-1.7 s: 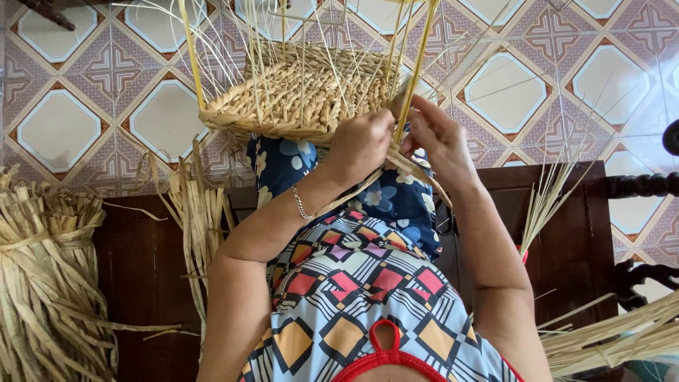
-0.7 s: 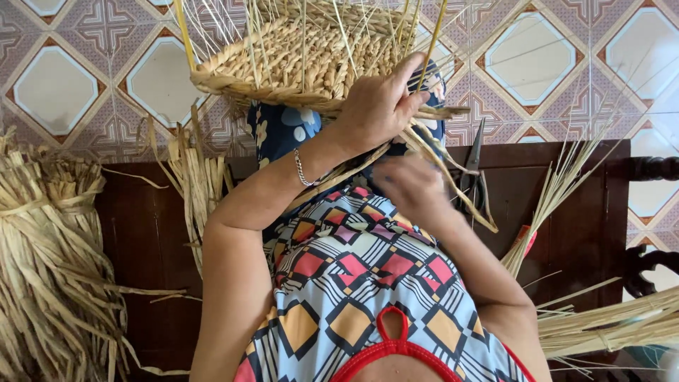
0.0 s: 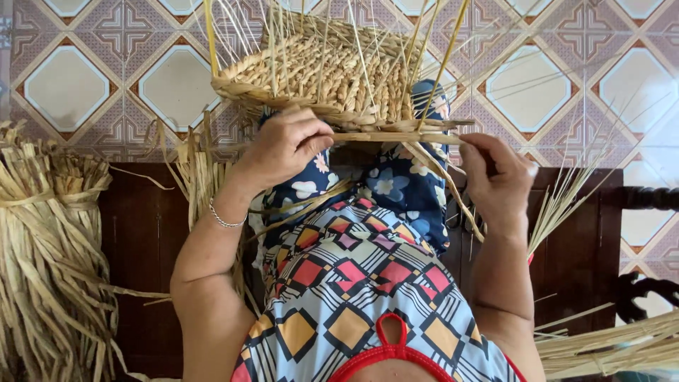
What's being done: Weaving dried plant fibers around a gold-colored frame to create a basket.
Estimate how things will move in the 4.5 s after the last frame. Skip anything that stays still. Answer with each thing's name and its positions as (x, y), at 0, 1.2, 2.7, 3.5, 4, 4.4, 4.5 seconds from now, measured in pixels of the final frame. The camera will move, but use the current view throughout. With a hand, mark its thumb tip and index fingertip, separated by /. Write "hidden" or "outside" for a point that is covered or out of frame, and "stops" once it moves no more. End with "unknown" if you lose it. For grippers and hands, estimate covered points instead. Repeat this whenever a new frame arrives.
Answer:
woven fiber basket with gold frame: (324, 70) (324, 70) (324, 70) (327, 59) (333, 56) (330, 58) (327, 60)
dried plant fiber strand: (390, 137) (465, 192) (385, 163) (414, 120) (435, 128) stops
left hand: (336, 146)/(331, 134) (333, 184)/(332, 183) (368, 170)/(375, 164) (400, 115)/(401, 116) (394, 119)/(407, 98) (400, 125)/(401, 121) (397, 123)/(403, 114)
right hand: (469, 144)/(468, 140) (399, 218)/(384, 201) (424, 141)/(403, 117) (642, 105)/(651, 94) (419, 123)/(420, 116) (420, 140)/(428, 132) (421, 151)/(430, 143)

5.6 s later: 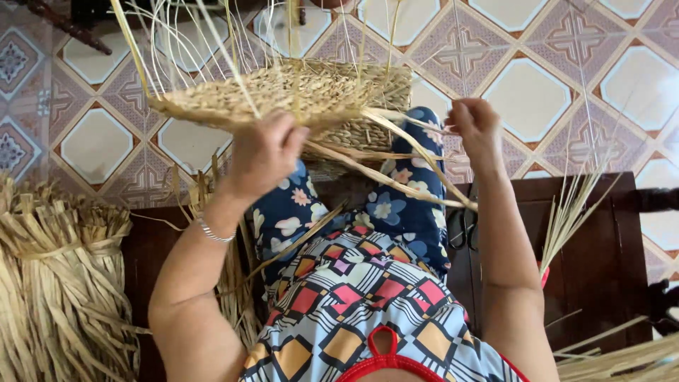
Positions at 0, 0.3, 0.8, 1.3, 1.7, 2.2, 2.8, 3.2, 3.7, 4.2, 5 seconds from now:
woven fiber basket with gold frame: (297, 93) (294, 94) (294, 116) (340, 101) (340, 109) (340, 100) (335, 101) (343, 99) (344, 99) (330, 97) (333, 95)
dried plant fiber strand: (387, 115) (317, 78) (223, 61) (272, 97) (288, 101) (284, 110) (316, 76) (301, 75) (336, 159) (326, 125) hidden
left hand: (305, 128)/(295, 143) (215, 113)/(206, 126) (166, 132)/(168, 144) (229, 132)/(233, 136) (234, 131)/(219, 117) (261, 133)/(254, 124) (266, 131)/(255, 123) (266, 128)/(267, 123) (269, 130)/(272, 125) (278, 140)/(268, 137) (264, 144)/(254, 145)
right hand: (465, 101)/(462, 103) (394, 75)/(395, 74) (393, 56)/(404, 38) (453, 108)/(474, 99) (454, 126)/(473, 122) (366, 166)/(359, 158) (260, 108)/(249, 105) (234, 114)/(236, 117) (282, 122)/(300, 126) (305, 123)/(323, 129) (283, 133)/(294, 128)

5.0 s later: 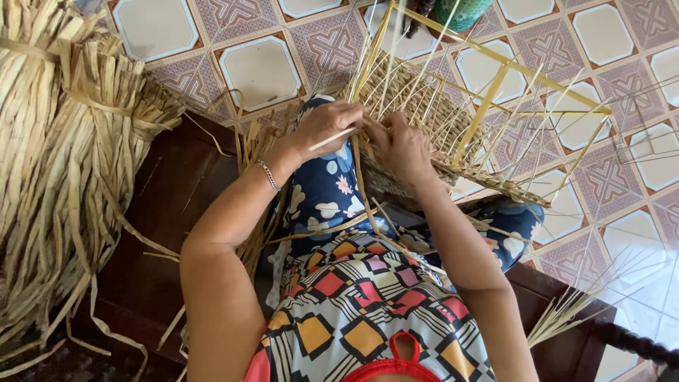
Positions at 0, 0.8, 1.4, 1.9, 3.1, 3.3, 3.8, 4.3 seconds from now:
left hand: (363, 128)/(355, 125) (367, 104)/(374, 100) (371, 127)/(387, 116) (385, 136)/(374, 128) (376, 109)/(384, 97) (376, 115)/(384, 114) (381, 140)/(394, 127) (388, 140)/(385, 143)
right hand: (379, 127)/(389, 128) (362, 156)/(385, 150) (408, 131)/(404, 126) (409, 128)/(420, 145) (401, 151)/(412, 142) (405, 155)/(410, 149) (419, 161)/(415, 152) (431, 156)/(421, 136)

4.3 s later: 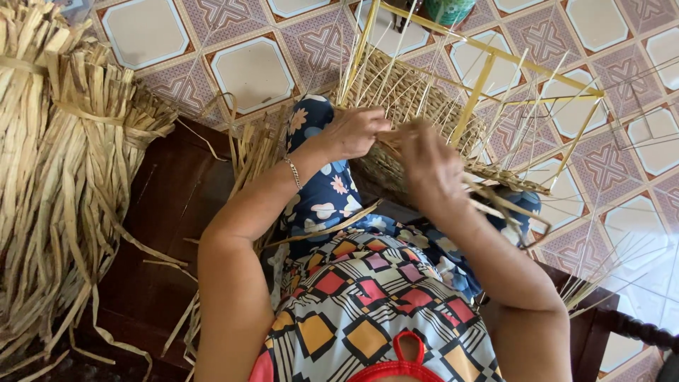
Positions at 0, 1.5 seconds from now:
right hand: (422, 145)/(411, 127) (393, 136)/(405, 142)

